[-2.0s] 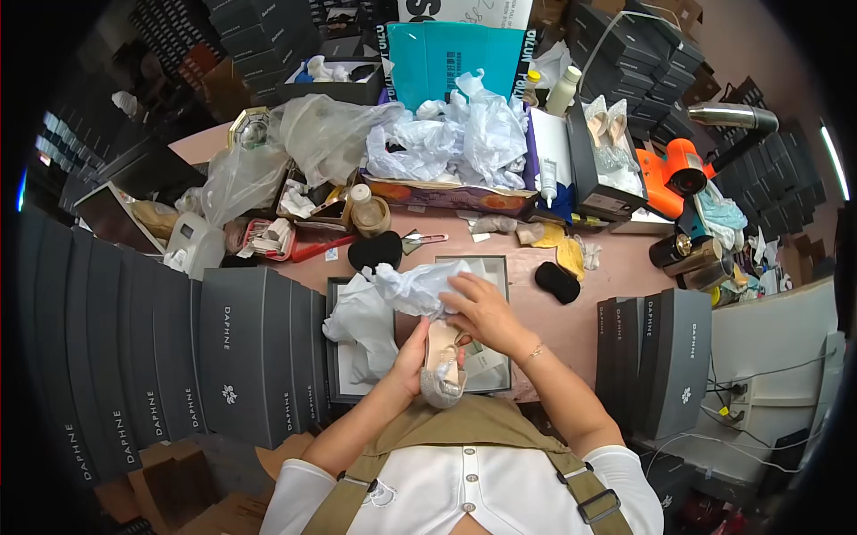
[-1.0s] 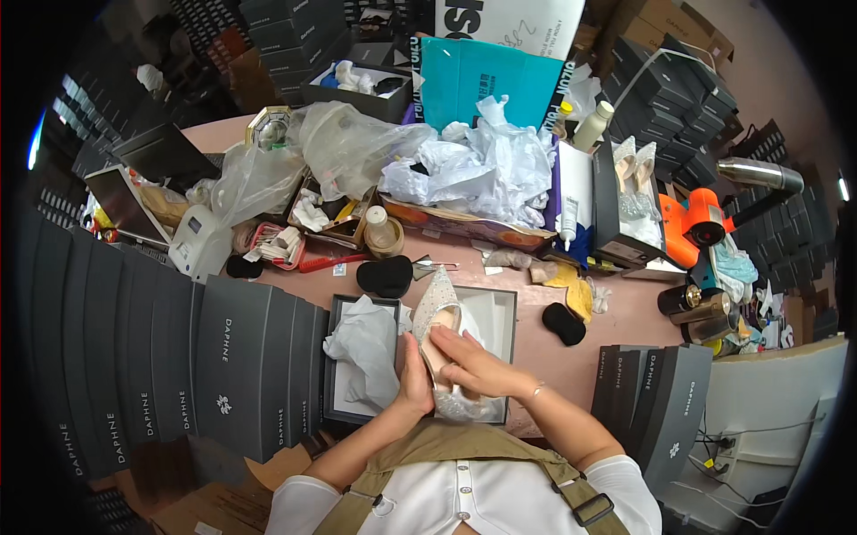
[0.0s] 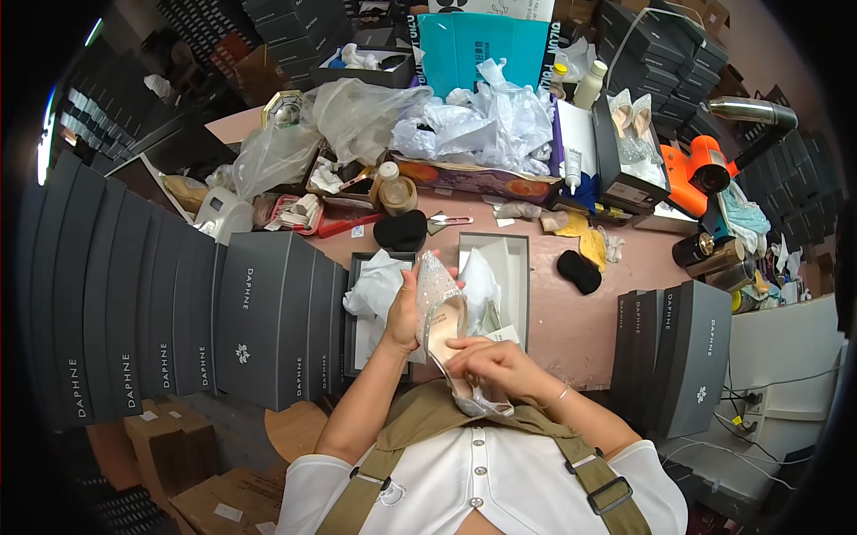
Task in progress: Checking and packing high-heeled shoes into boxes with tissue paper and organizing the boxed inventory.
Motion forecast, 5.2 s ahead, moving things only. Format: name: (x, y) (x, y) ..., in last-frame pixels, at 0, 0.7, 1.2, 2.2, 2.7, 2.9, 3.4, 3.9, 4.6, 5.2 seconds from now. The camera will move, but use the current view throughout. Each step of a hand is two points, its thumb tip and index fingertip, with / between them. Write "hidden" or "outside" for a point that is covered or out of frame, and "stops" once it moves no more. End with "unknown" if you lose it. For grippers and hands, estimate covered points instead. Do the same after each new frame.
silver glitter high-heeled shoe: (446, 332) (428, 336) (434, 335) (403, 313) (388, 290) (390, 297) stops
open gray shoebox: (494, 294) (494, 294) (494, 294) (494, 294) (494, 294) (494, 294) (496, 300) (491, 313) stops
white fabric shoe bag: (478, 284) (478, 284) (478, 284) (478, 284) (482, 298) (484, 294) (504, 308) (482, 305) (433, 291) (439, 295)
left hand: (398, 267)/(437, 251) (422, 334)/(436, 343) (431, 350)/(438, 360) (424, 298)/(459, 290) (378, 295)/(361, 274) (448, 321)/(438, 298) (469, 319)/(457, 286) (451, 327)/(429, 290) (377, 284)/(387, 269) (346, 280)/(374, 266)
right hand: (472, 358)/(460, 334) (477, 326)/(467, 283) (477, 321)/(469, 300) (490, 328)/(492, 312) (478, 340)/(489, 335) (477, 333)/(489, 330) (482, 332)/(491, 336) (477, 329)/(474, 321) (489, 310)/(490, 293) (486, 338)/(481, 319)

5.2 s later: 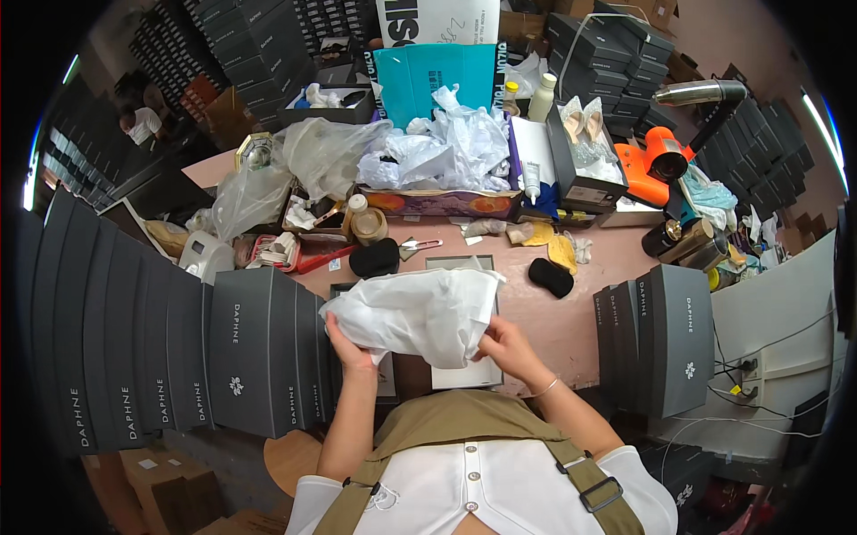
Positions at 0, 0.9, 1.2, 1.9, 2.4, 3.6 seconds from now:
silver glitter high-heeled shoe: hidden (546, 296) (479, 304) (440, 349) (430, 358) (442, 379)
white fabric shoe bag: (415, 314) (419, 257) (443, 305) stops
white tissue paper sheet: hidden (513, 273) (449, 274) (415, 286) (429, 283) (456, 323)
left hand: (328, 311)/(353, 296) (388, 320)/(397, 292) (444, 313)/(468, 313) (417, 309)/(453, 318) (413, 336)/(449, 349) (381, 305)/(403, 307)
right hand: (465, 349)/(459, 333) (576, 306)/(576, 300) (502, 348)/(514, 321) (460, 277)/(451, 257) (466, 292)/(461, 287) (393, 358)/(412, 352)

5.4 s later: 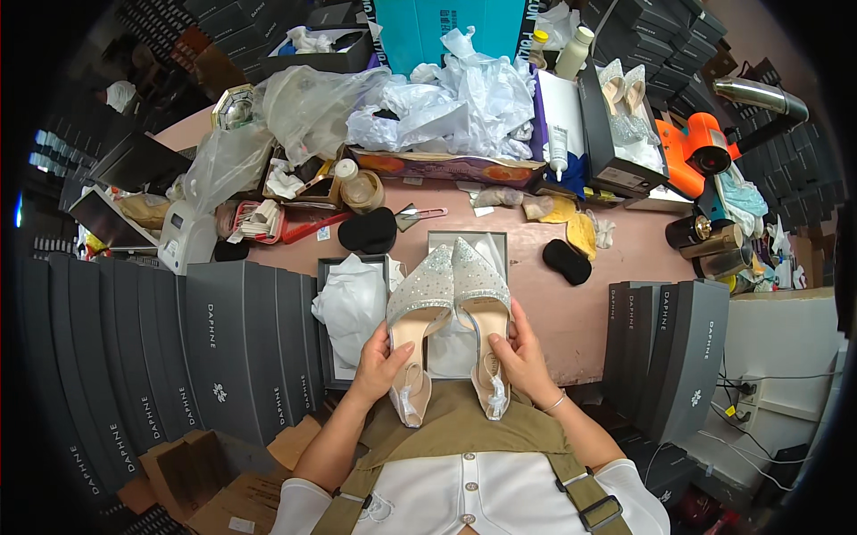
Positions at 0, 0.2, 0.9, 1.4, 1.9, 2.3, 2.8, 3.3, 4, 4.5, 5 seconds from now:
silver glitter high-heeled shoe: (416, 325) (416, 325) (408, 334) (411, 333) (406, 348) (407, 351) (410, 352) (394, 311) (406, 314) (354, 285) (354, 285)
silver glitter high-heeled shoe: (485, 321) (483, 318) (482, 326) (480, 325) (473, 341) (469, 349) (468, 351) (486, 310) (513, 305) (513, 326) (513, 326)
left hand: (412, 345)/(410, 318) (409, 344)/(406, 317) (402, 352)/(400, 323) (398, 348)/(410, 343) (397, 351)/(425, 364) (406, 352)/(442, 358) (413, 352)/(449, 357) (404, 338)/(395, 305) (412, 342)/(385, 307) (393, 331)/(372, 290) (366, 316)/(370, 306)
right hand: (493, 339)/(508, 299) (491, 337)/(507, 297) (491, 334)/(502, 292) (490, 337)/(493, 302) (490, 355)/(469, 332) (485, 353)/(463, 335) (484, 353)/(463, 335) (503, 320)/(512, 289) (528, 323)/(538, 296) (479, 303)/(474, 283) (557, 318)/(551, 307)

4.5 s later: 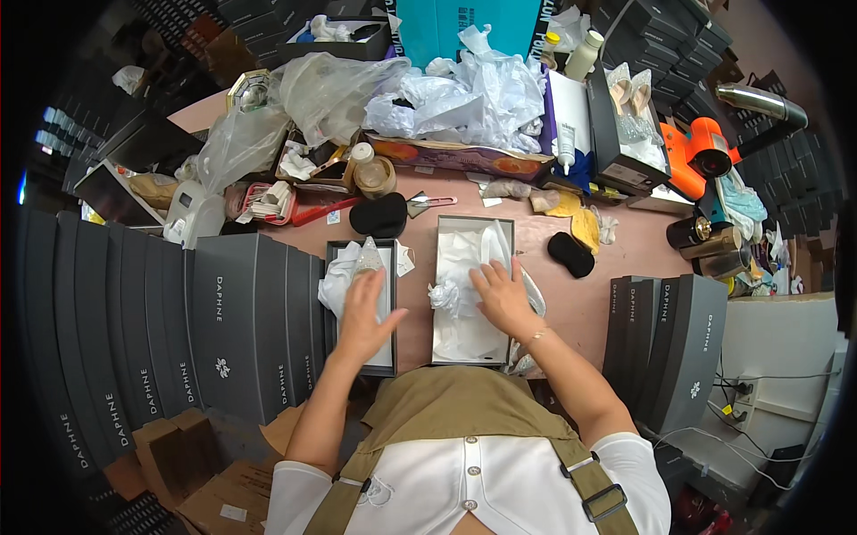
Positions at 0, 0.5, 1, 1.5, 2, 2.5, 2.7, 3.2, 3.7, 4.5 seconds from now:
white tissue paper sheet: (458, 294) (457, 311) (434, 321) (391, 285) (291, 324) (393, 290) (413, 317) (403, 281) (450, 279) (455, 303)
white tissue paper sheet: hidden hidden hidden (497, 260) (471, 258) (480, 247) stops
left hand: (401, 313)/(382, 272) (373, 298)/(378, 289) (354, 287)/(368, 258) (367, 295)/(383, 284) (242, 297)/(266, 281) (366, 259)/(369, 244) (345, 272)/(350, 257) (321, 246)/(294, 234) (397, 288)/(409, 285) (352, 303)/(359, 283)
right hand: (485, 290)/(481, 271) (561, 308)/(556, 296) (451, 317)/(451, 308) (540, 247)/(526, 241) (454, 292)/(451, 286) (440, 316)/(439, 309) (476, 327)/(478, 315) (523, 339)/(521, 323) (438, 374)/(439, 349) (544, 268)/(542, 267)

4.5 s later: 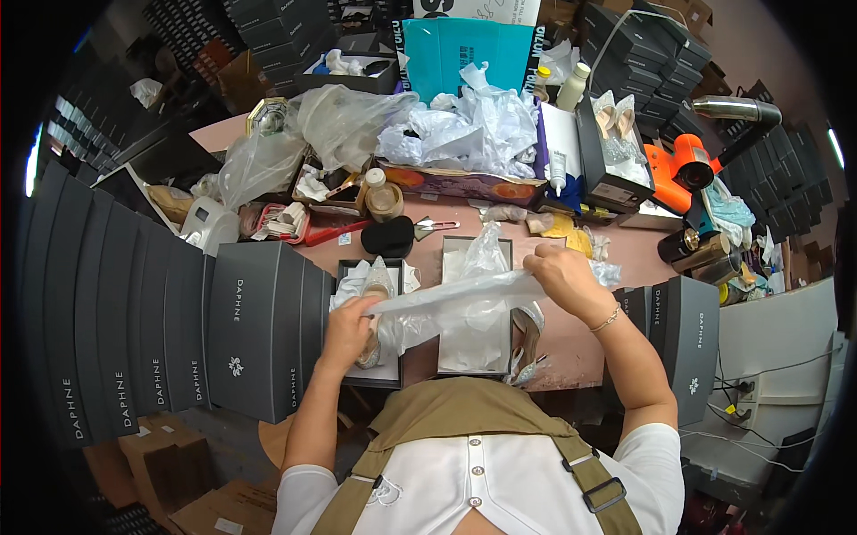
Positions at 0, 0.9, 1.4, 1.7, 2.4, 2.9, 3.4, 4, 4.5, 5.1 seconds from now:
silver glitter high-heeled shoe: (375, 294) (375, 294) (375, 294) (375, 294) (375, 294) (375, 294) (375, 294) (375, 294) (375, 294) (348, 366)
white tissue paper sheet: (462, 297) (445, 306) (450, 314) (441, 321) (434, 320) (434, 326) (425, 317) (432, 318) (431, 304) (461, 276)
left hand: (365, 312)/(372, 294) (419, 310)/(421, 300) (368, 318)/(371, 311) (393, 320)/(398, 313) (367, 292)/(369, 285) (381, 308)/(383, 298) (395, 297)/(385, 275) (358, 277)/(357, 269) (373, 329)/(372, 329) (349, 387)/(366, 369)
right hand: (539, 274)/(537, 274) (478, 315)/(479, 297) (574, 327)/(582, 315) (453, 314)/(451, 296) (461, 311)/(472, 314) (444, 313)/(449, 310) (422, 303)/(433, 299) (496, 333)/(499, 308) (457, 302)/(457, 297) (473, 257)/(479, 261)

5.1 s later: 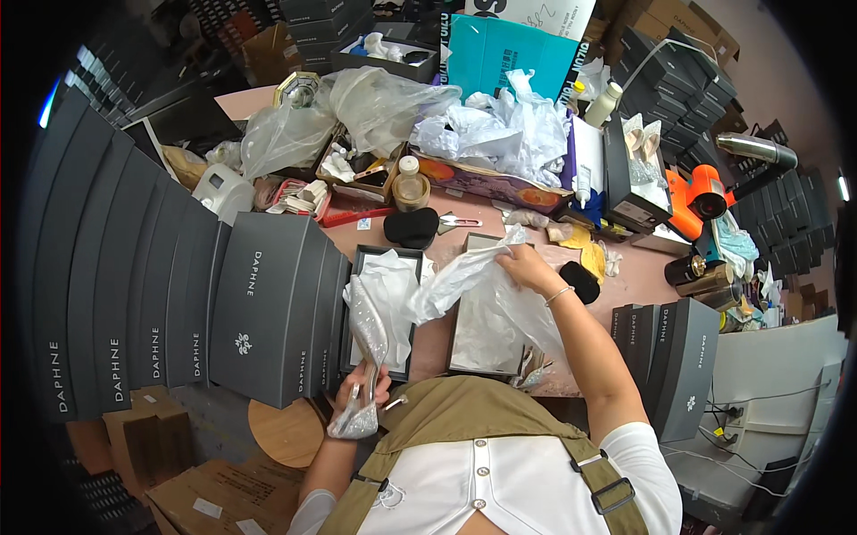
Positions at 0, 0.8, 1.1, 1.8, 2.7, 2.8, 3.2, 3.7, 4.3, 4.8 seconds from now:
silver glitter high-heeled shoe: (367, 354) (465, 364) (481, 372) (472, 371) (457, 356) (447, 363) (446, 355) (454, 348) (464, 359) (471, 327)
white tissue paper sheet: (482, 274) (498, 302) (469, 300) (461, 328) (453, 311) (481, 325) (499, 311) (497, 326) (501, 336) (490, 307)
left hand: (359, 376)/(378, 359) (457, 314)/(491, 322) (469, 333)/(471, 309) (463, 361)/(470, 351) (453, 346)/(460, 333) (457, 341)/(468, 323) (455, 325)/(458, 289) (463, 328)/(465, 294) (468, 342)/(471, 311) (460, 306)/(454, 277)
right hand: (496, 257)/(500, 262) (509, 319)/(491, 324) (521, 335)/(508, 334) (519, 339)/(508, 327) (534, 319)/(522, 306) (516, 317)/(505, 295) (481, 345)/(475, 331) (518, 327)/(525, 285) (535, 324)/(537, 323) (486, 285)/(489, 283)

